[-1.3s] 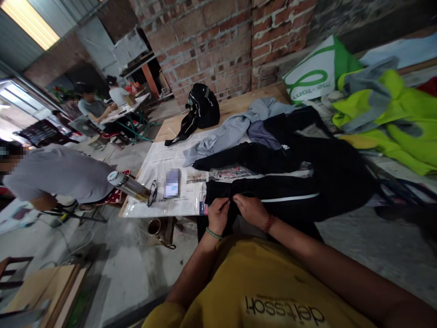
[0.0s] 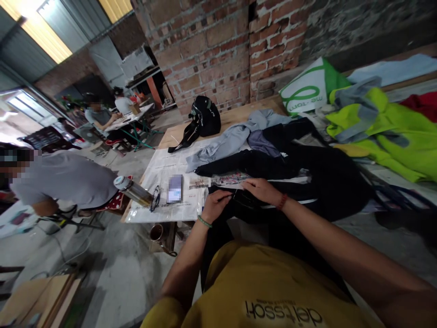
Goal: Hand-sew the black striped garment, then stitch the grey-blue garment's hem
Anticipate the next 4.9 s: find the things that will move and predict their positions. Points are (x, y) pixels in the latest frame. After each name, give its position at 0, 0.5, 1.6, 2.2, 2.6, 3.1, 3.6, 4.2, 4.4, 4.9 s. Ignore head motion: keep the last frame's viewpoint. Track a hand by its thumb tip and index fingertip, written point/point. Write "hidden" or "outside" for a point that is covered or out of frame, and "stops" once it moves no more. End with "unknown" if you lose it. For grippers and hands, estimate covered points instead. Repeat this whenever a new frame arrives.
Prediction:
sewing needle with thread: (241, 186) (250, 190) (241, 190) (243, 182) (238, 186) (255, 174) (255, 156) (270, 145) (256, 152) (238, 185)
left hand: (231, 198)/(234, 196) (236, 192)/(237, 191) (240, 195)/(240, 194) (237, 193)/(238, 195) (236, 192)/(239, 193) (237, 194)/(236, 198) (236, 193)/(236, 197) (235, 193)/(235, 194) stops
right hand: (239, 184)/(245, 193) (252, 192)/(253, 191) (242, 189)/(242, 191) (241, 178)/(244, 181) (237, 187)/(240, 185) (252, 165)/(256, 168) (265, 144)/(268, 148) (276, 139)/(275, 139) (259, 154)/(255, 154) (242, 186)/(237, 189)

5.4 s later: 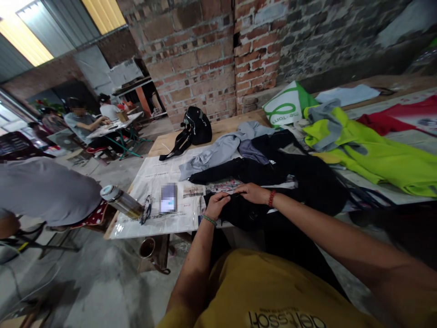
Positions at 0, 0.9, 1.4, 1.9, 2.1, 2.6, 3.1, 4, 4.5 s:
right hand: (240, 195)/(231, 199) (236, 194)/(234, 193) (235, 193)/(234, 184) (236, 189)/(238, 189) (237, 190)/(237, 191) (236, 190)/(241, 196) (234, 193)/(240, 201) (237, 203)/(227, 194) (233, 200)/(228, 196)

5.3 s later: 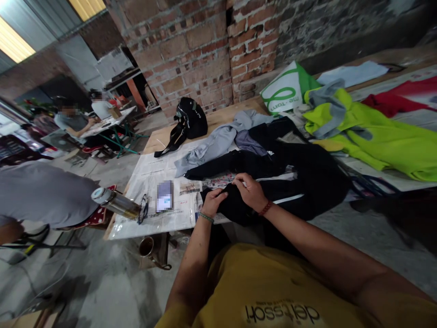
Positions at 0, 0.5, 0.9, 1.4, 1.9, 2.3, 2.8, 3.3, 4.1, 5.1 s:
black garment with white stripe: (284, 190) (285, 189) (283, 190) (293, 187) (283, 193) (285, 191) (305, 186) (284, 190) stops
sewing needle with thread: (234, 181) (227, 186) (235, 177) (233, 163) (260, 147) (277, 140) (253, 164) (230, 196) (231, 195) (235, 196)
right hand: (235, 181)/(234, 182) (228, 185)/(228, 185) (236, 169)/(240, 169) (246, 154)/(249, 157) (268, 147)/(265, 144) (290, 132)/(288, 132) (258, 163)/(254, 164) (233, 197)/(229, 200) (234, 198)/(232, 199) (238, 199)/(234, 196)

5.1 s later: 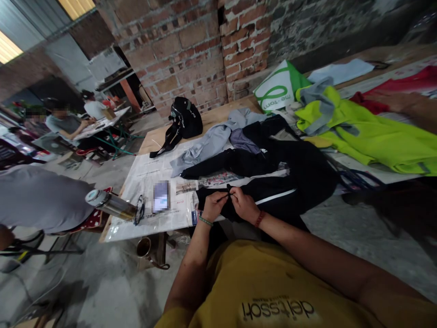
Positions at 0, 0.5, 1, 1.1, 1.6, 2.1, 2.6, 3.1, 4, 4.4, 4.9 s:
sewing needle with thread: (229, 193) (236, 185) (230, 181) (230, 185) (229, 183) (225, 190) (230, 185) (228, 182) (243, 154) (259, 142) (224, 175)
right hand: (233, 196)/(229, 193) (239, 187)/(237, 184) (231, 180)/(228, 183) (233, 181)/(231, 188) (231, 184)/(228, 183) (225, 192)/(225, 192) (228, 182)/(232, 185) (226, 180)/(228, 182) (248, 143)/(250, 144) (269, 126)/(269, 128) (228, 177)/(223, 178)

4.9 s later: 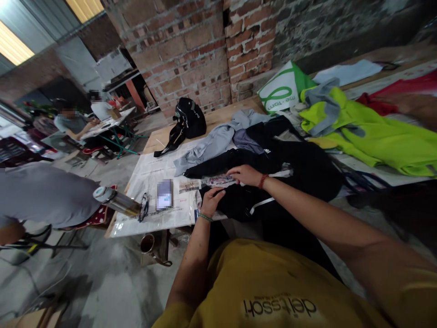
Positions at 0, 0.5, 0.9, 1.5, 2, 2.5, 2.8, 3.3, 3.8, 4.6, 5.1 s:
sewing needle with thread: (227, 174) (232, 187) (228, 190) (226, 188) (227, 189) (227, 188) (230, 188) (233, 189) (232, 189) (231, 187) (228, 188)
left hand: (225, 192)/(226, 190) (224, 191)/(225, 191) (225, 192)/(226, 191) (222, 192)/(224, 191) (223, 193)/(225, 193) (223, 192)/(226, 191) (228, 195)/(230, 189) (232, 198)/(231, 196) (233, 199)/(234, 198) (226, 192)/(225, 192) (226, 193)/(226, 193)
right hand: (231, 176)/(227, 177) (237, 189)/(233, 193) (235, 193)/(228, 196) (229, 191)/(228, 193) (229, 192)/(229, 194) (229, 191)/(228, 193) (232, 191)/(231, 187) (235, 189)/(232, 185) (232, 188)/(233, 191) (232, 188)/(230, 188) (232, 190)/(228, 188)

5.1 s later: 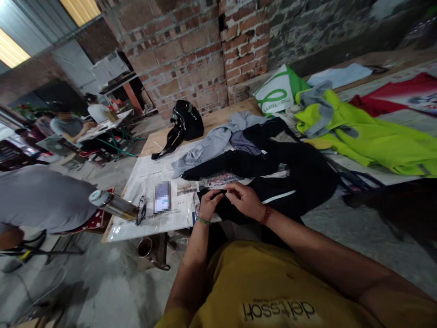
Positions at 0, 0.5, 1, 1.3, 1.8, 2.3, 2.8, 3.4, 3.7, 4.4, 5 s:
black garment with white stripe: (277, 185) (279, 185) (278, 185) (278, 186) (278, 186) (286, 186) (277, 189) (278, 187) stops
sewing needle with thread: (225, 190) (224, 194) (226, 193) (227, 188) (226, 185) (228, 172) (254, 153) (227, 197) (228, 197) (228, 197) (228, 193)
right hand: (229, 192)/(225, 190) (227, 196)/(223, 195) (228, 194)/(227, 196) (229, 188)/(228, 191) (226, 186)/(227, 188) (235, 164)/(237, 166) (270, 137)/(270, 142) (229, 200)/(226, 202) (230, 199)/(227, 202) (230, 200)/(228, 203) (231, 197)/(227, 199)

